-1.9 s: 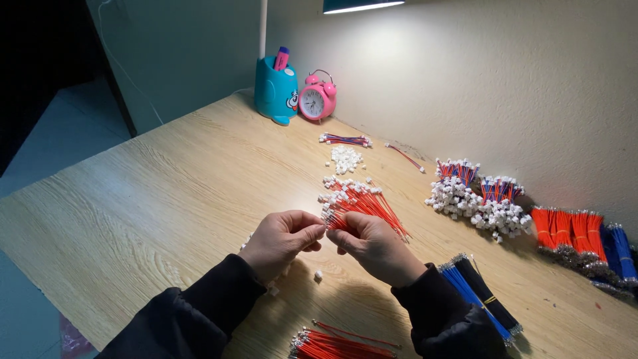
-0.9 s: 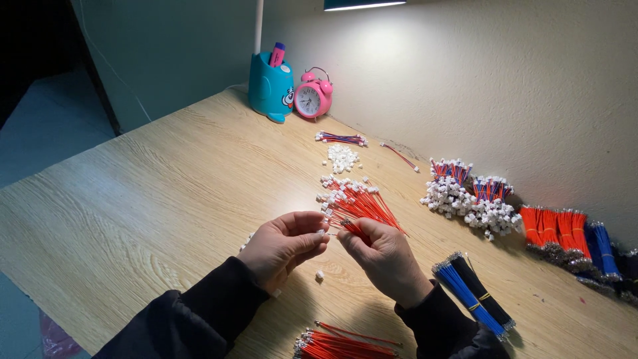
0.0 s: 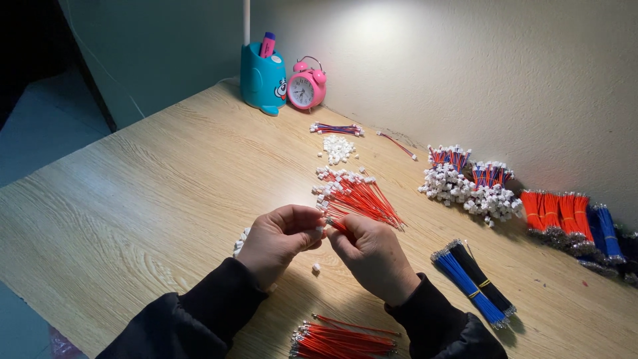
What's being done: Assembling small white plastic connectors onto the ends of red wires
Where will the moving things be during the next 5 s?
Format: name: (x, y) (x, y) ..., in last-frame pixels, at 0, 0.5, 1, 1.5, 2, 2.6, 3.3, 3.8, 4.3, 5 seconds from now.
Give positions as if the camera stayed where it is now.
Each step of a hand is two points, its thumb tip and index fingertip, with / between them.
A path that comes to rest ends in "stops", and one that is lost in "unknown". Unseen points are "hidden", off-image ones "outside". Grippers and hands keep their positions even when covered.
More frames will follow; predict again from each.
bunch of red wires: (339, 226) (392, 188) (347, 220) (339, 219) (337, 224) (343, 222) (345, 219) (349, 223) stops
small white connector: (316, 267) (316, 267) hidden hidden hidden hidden hidden hidden (315, 223) (322, 223)
single red wire: (328, 230) (351, 226) (330, 238) hidden hidden hidden hidden hidden hidden hidden
left hand: (324, 232)/(321, 218) (320, 222)/(327, 209) (323, 274)/(321, 268) (318, 224)/(318, 215) (323, 227)/(325, 231) (320, 227)/(324, 230) (321, 227)/(324, 230) (317, 229)/(317, 220) (314, 224)/(322, 214) (315, 223)/(316, 219)
right hand: (329, 231)/(349, 247) (379, 189)/(371, 195) (337, 225)/(338, 236) (327, 224)/(329, 238) (329, 235)/(335, 248) (330, 230)/(333, 239) (334, 225)/(330, 240) (332, 230)/(335, 241) (333, 228)/(340, 236) (335, 230)/(335, 234)

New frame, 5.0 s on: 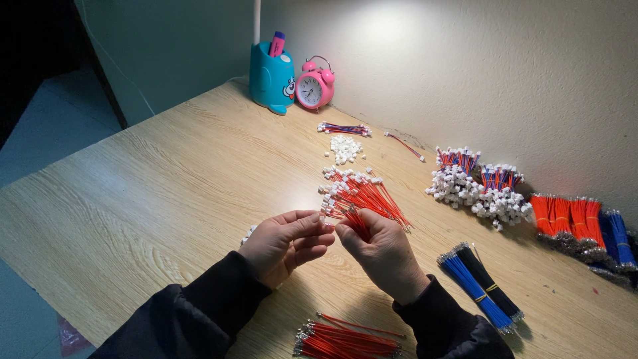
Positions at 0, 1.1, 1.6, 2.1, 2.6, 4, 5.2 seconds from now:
bunch of red wires: (358, 222) (353, 222) (349, 223) (354, 221) (349, 239) (362, 229) (348, 225)
small white connector: (327, 220) (330, 222) (330, 223) (332, 218) (332, 234) (316, 213) (316, 213)
left hand: (320, 220)/(321, 217) (322, 224)/(326, 222) (325, 224)/(329, 222) (329, 218)/(332, 216) (326, 236)/(330, 233) (299, 244)/(296, 236) (325, 234)/(329, 233)
right hand: (339, 228)/(339, 232) (340, 228)/(357, 244) (338, 227)/(359, 246) (339, 223)/(356, 239) (336, 243)/(345, 259) (356, 236)/(359, 248) (333, 238)/(337, 244)

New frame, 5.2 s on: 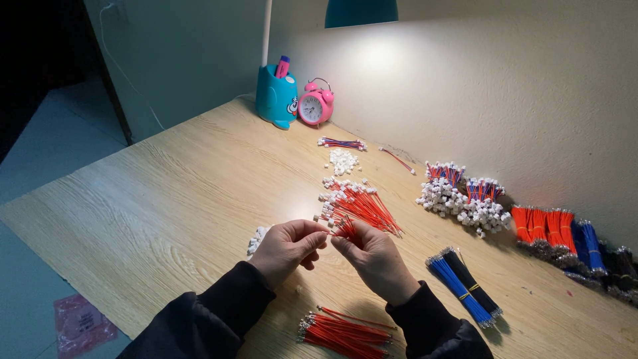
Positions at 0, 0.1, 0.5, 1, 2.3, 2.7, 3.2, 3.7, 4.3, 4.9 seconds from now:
bunch of red wires: (346, 227) (346, 228) (348, 231) (348, 228) (347, 237) (353, 229) (363, 219) (349, 231) (348, 236) (351, 231)
small white connector: hidden hidden hidden hidden (327, 238) (330, 223) (319, 243) hidden hidden hidden
single red wire: (331, 233) (331, 234) (333, 232) (329, 234) (331, 242) (339, 226) (340, 248) hidden hidden hidden
left hand: (325, 235)/(328, 235) (325, 235)/(328, 235) (323, 235)/(327, 230) (321, 231)/(326, 228) (324, 242)/(325, 232) (325, 234)/(328, 225) (306, 291)/(310, 275) (326, 245)/(325, 239) (330, 242)/(330, 240) (324, 236)/(326, 230)
right hand: (332, 238)/(336, 244) (332, 239)/(335, 244) (334, 240)/(340, 250) (332, 232)/(333, 238) (335, 242)/(337, 248) (342, 229)/(337, 241) (354, 221)/(351, 232) (338, 235)/(341, 248) (334, 244)/(336, 246) (336, 241)/(337, 242)

